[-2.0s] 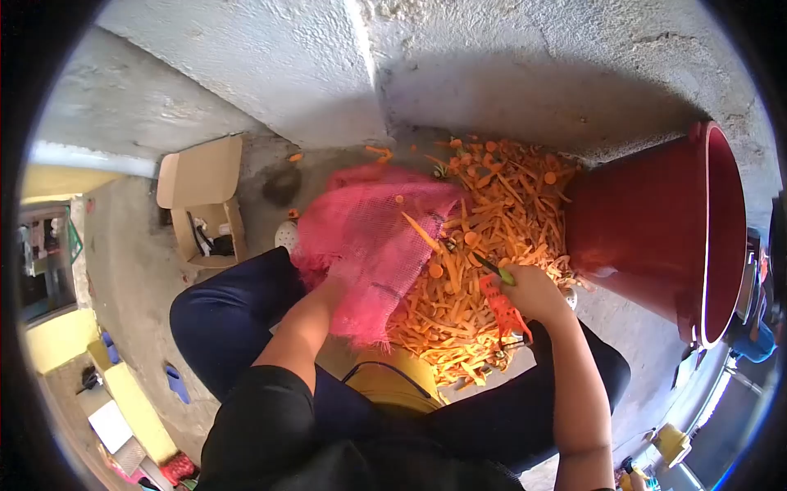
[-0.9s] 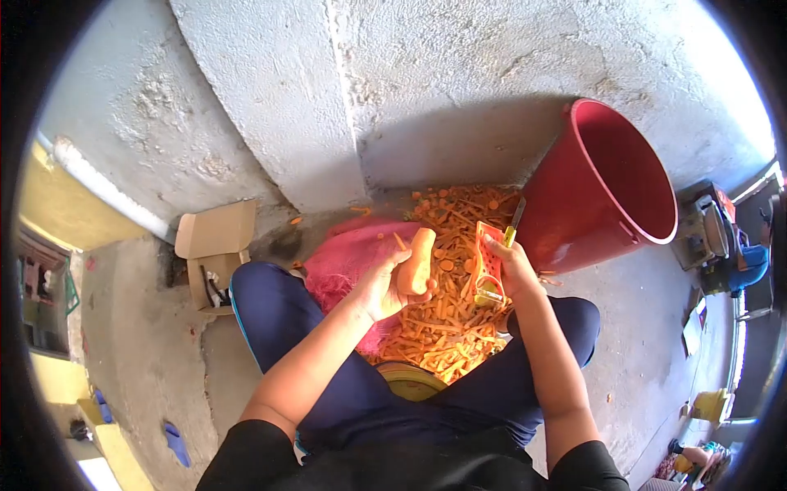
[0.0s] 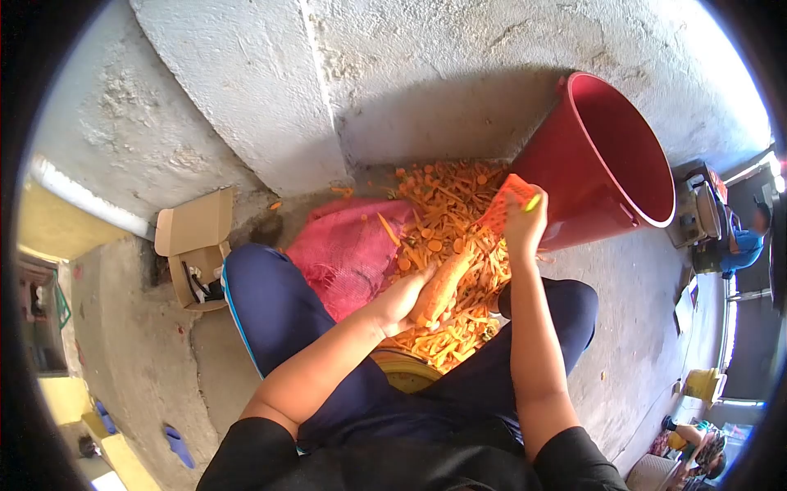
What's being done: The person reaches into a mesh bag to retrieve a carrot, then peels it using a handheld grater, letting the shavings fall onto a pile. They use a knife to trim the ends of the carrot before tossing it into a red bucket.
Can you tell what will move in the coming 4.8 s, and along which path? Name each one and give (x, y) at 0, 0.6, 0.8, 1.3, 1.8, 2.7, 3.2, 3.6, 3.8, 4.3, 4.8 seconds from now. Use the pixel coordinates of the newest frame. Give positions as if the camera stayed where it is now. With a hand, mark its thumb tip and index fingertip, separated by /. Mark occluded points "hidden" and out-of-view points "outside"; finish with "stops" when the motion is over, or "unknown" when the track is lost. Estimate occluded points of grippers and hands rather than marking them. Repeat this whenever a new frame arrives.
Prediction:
short carrot: (441, 288) (429, 292) (442, 290) (426, 294) (418, 276) (419, 297) (424, 289) (420, 284) (423, 300) (423, 290) (435, 295)
orange handheld grater: (502, 211) (446, 254) (504, 210) (443, 255) (455, 251) (435, 260) (450, 246) (450, 252) (437, 261) (470, 234) (509, 210)
green-handled knife: (534, 201) (491, 230) (540, 204) (486, 236) (511, 227) (478, 242) (495, 224) (499, 234) (481, 240) (524, 215) (548, 203)
left hand: (428, 260)/(454, 284) (422, 245)/(448, 253) (429, 264)/(453, 283) (418, 245)/(445, 255) (415, 253)/(439, 260) (411, 256)/(436, 263) (418, 259)/(442, 267) (420, 259)/(442, 268) (415, 254)/(440, 262) (418, 261)/(440, 273) (425, 269)/(446, 286)
right hand: (515, 192)/(528, 187) (448, 231)/(464, 217) (518, 191)/(530, 190) (445, 234)/(462, 220) (460, 228)/(475, 215) (436, 239)/(451, 224) (456, 224)/(474, 211) (452, 231)/(469, 218) (438, 240)/(456, 225) (478, 213)/(490, 206) (524, 190)/(533, 192)

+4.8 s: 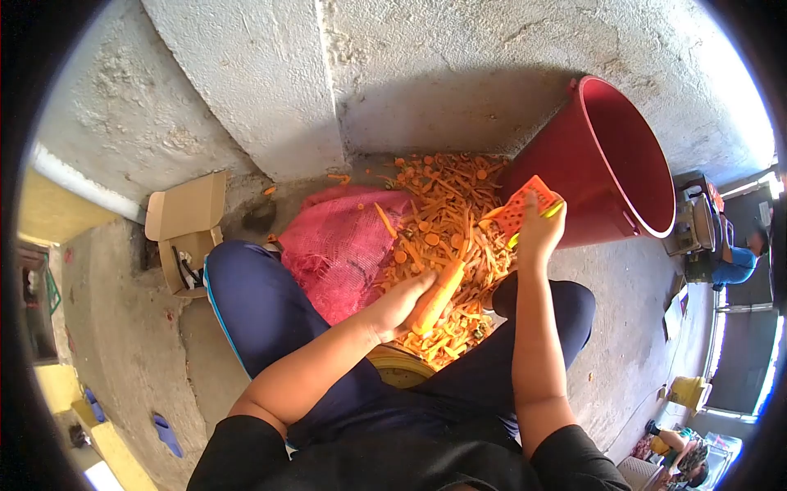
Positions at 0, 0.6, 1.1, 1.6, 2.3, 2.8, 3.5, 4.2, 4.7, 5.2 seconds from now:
short carrot: (438, 296) (430, 297) (423, 303) (427, 291) (427, 286) (425, 288) (424, 259) (426, 264) (452, 314) (436, 258)
orange handheld grater: (516, 211) (472, 235) (442, 265) (494, 227) (451, 254) (513, 223) (465, 305) (465, 307) (454, 302) (444, 296)
green-handled knife: (556, 207) (520, 221) (496, 244) (546, 219) (496, 235) (558, 211) (452, 262) (455, 271) (453, 261) (460, 234)
left hand: (429, 269)/(449, 286) (428, 264)/(450, 277) (417, 255)/(444, 263) (422, 262)/(445, 274) (423, 249)/(450, 257) (436, 271)/(442, 272) (442, 273)/(433, 259) (440, 280)/(435, 261) (459, 337)/(465, 313) (438, 275)/(438, 248)
right hand: (533, 193)/(541, 195) (484, 213)/(498, 208) (447, 241)/(463, 226) (505, 207)/(519, 202) (458, 229)/(475, 219) (522, 203)/(531, 199) (450, 275)/(457, 266) (450, 278)/(449, 265) (441, 272)/(443, 269) (435, 254)/(424, 249)

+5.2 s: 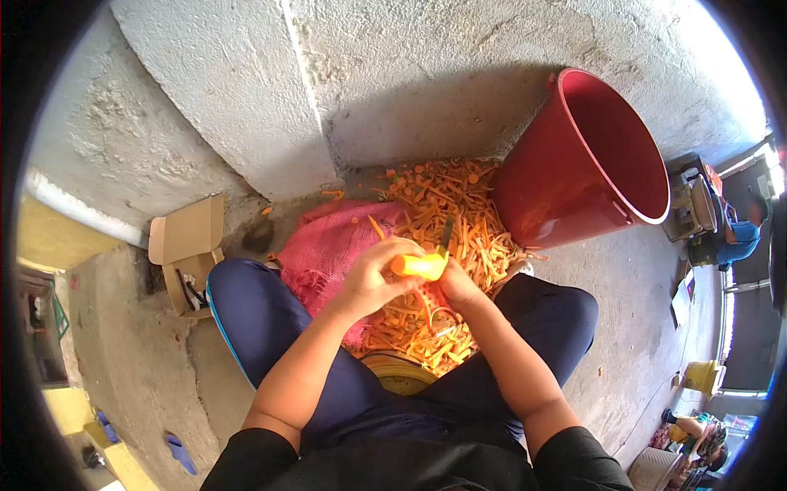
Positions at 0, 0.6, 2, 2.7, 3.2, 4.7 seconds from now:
short carrot: (418, 265) (409, 254) (413, 267) (402, 309) (649, 144) hidden
orange handheld grater: (434, 302) (443, 304) (444, 315) (440, 331) (457, 323) (473, 234)
green-handled knife: (445, 239) (435, 263) (434, 269) (415, 301) (429, 284) (470, 211)
left hand: (421, 281)/(419, 255) (412, 271)/(410, 246) (423, 280)/(413, 253) (401, 325)/(387, 305) (542, 197)/(532, 166) (337, 226)/(335, 224)
right hand: (422, 261)/(412, 257) (432, 273)/(433, 261) (428, 277)/(431, 272) (426, 310)/(427, 306) (438, 300)/(439, 297) (464, 215)/(470, 214)

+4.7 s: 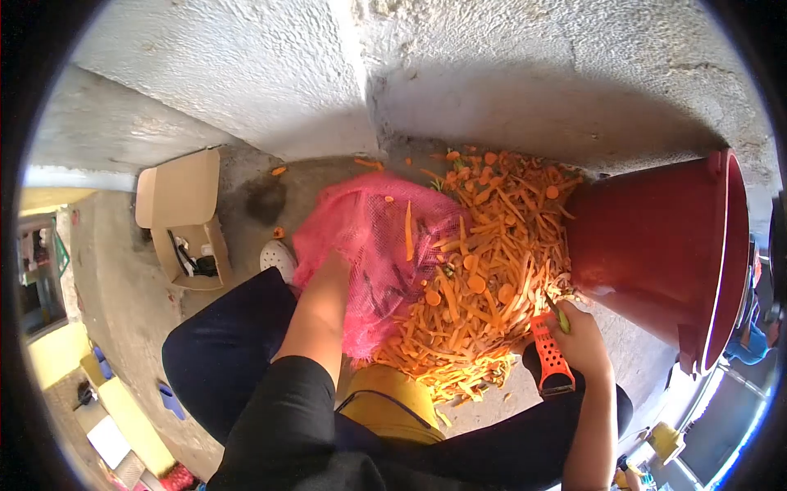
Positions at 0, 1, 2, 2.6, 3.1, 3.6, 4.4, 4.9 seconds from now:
long carrot: hidden hidden outside (480, 482) (473, 438) (475, 460) (455, 447) (469, 436)
orange handheld grater: (550, 354) (553, 360) (564, 413) (568, 474) (507, 463) (584, 398) (490, 476) (545, 447)
green-handled knife: (559, 315) (559, 318) (629, 386) (622, 467) (574, 455) (622, 403) (547, 469) (600, 447)
pink mesh bag: (373, 255) (372, 260) (364, 322) stops
left hand: (367, 218)/(365, 212) (357, 216)/(354, 209) outside/(382, 489) outside/(500, 459) (479, 421)/(507, 428) (475, 445)/(490, 461) (476, 420)/(497, 424) (474, 435)/(489, 426)
right hand: (550, 321)/(557, 316) (553, 327)/(561, 319) (597, 387)/(590, 381) (602, 466)/(603, 444) (545, 454)/(556, 437) (611, 392)/(623, 383) (515, 467)/(540, 451) (583, 439)/(599, 423)

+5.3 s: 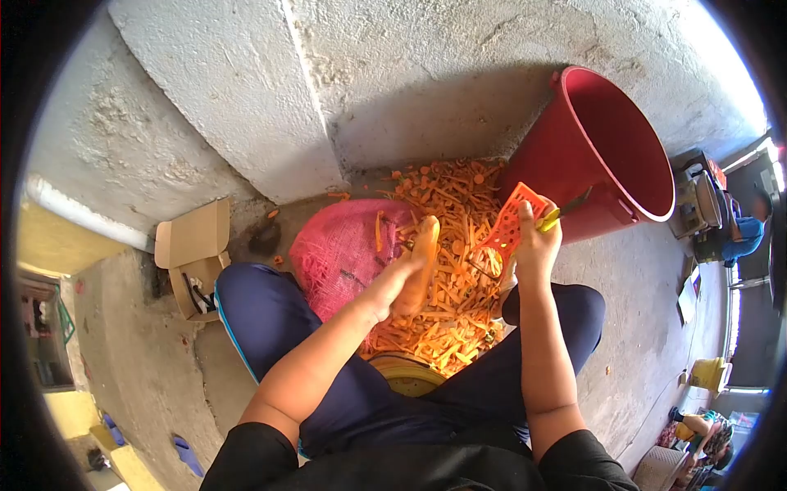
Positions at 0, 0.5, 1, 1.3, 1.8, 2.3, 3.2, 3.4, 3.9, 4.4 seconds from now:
long carrot: (418, 266) (411, 258) (423, 295) (432, 288) (419, 304) (438, 295) (424, 303) (438, 294) (419, 303) (442, 291)
orange handheld grater: (510, 225) (449, 261) (440, 255) (514, 204) (434, 268) (510, 207) (440, 266) (495, 216) (435, 268) (518, 205)
green-handled knife: (559, 214) (500, 229) (478, 235) (561, 194) (483, 250) (544, 199) (483, 246) (532, 207) (483, 249) (553, 198)
left hand: (431, 273)/(432, 254) (411, 245)/(428, 248) (423, 255)/(444, 265) (426, 265)/(446, 284) (424, 258)/(443, 264) (427, 269)/(446, 288) (427, 258)/(447, 265) (436, 269)/(454, 283) (424, 256)/(443, 262) (432, 269)/(451, 287)
right hand: (526, 203)/(527, 200) (459, 231)/(464, 223) (454, 225)/(466, 215) (532, 186)/(537, 187) (440, 243)/(453, 229) (526, 185)/(536, 185) (447, 240)/(459, 228) (509, 195)/(518, 195) (442, 242)/(454, 231) (536, 184)/(542, 184)

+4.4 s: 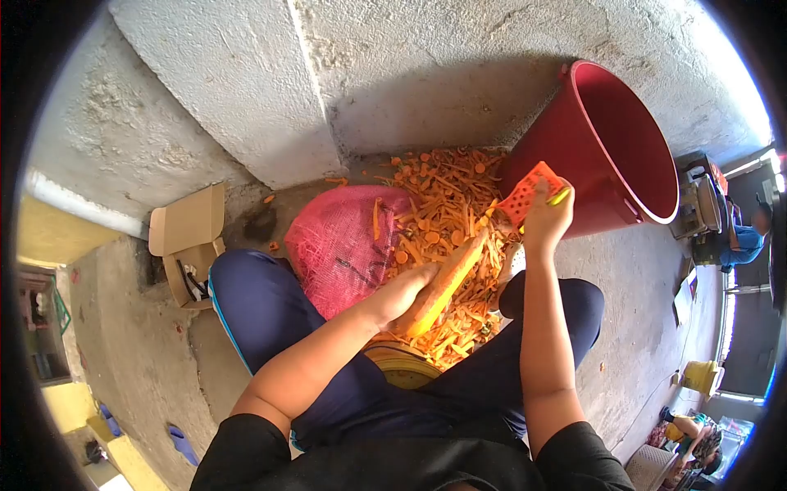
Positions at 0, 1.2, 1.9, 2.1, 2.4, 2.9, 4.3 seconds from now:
long carrot: (443, 286) (418, 298) (424, 275) (421, 267) (419, 262) (434, 282) (438, 276)
orange handheld grater: (524, 199) (438, 264) (474, 234) (468, 239) (441, 255) (501, 206) (514, 207)
green-handled knife: (561, 194) (491, 251) (529, 226) (522, 226) (494, 235) (542, 206) (557, 204)
left hand: (433, 263)/(452, 283) (421, 252)/(441, 256) (441, 287)/(441, 259) (428, 251)/(435, 247) (413, 242)/(435, 247) (425, 257)/(445, 269) (434, 254)/(450, 266)
right hand: (543, 179)/(549, 179) (448, 238)/(462, 226) (489, 211)/(501, 202) (480, 213)/(491, 207) (453, 228)/(463, 222) (521, 186)/(534, 183) (536, 184)/(544, 183)

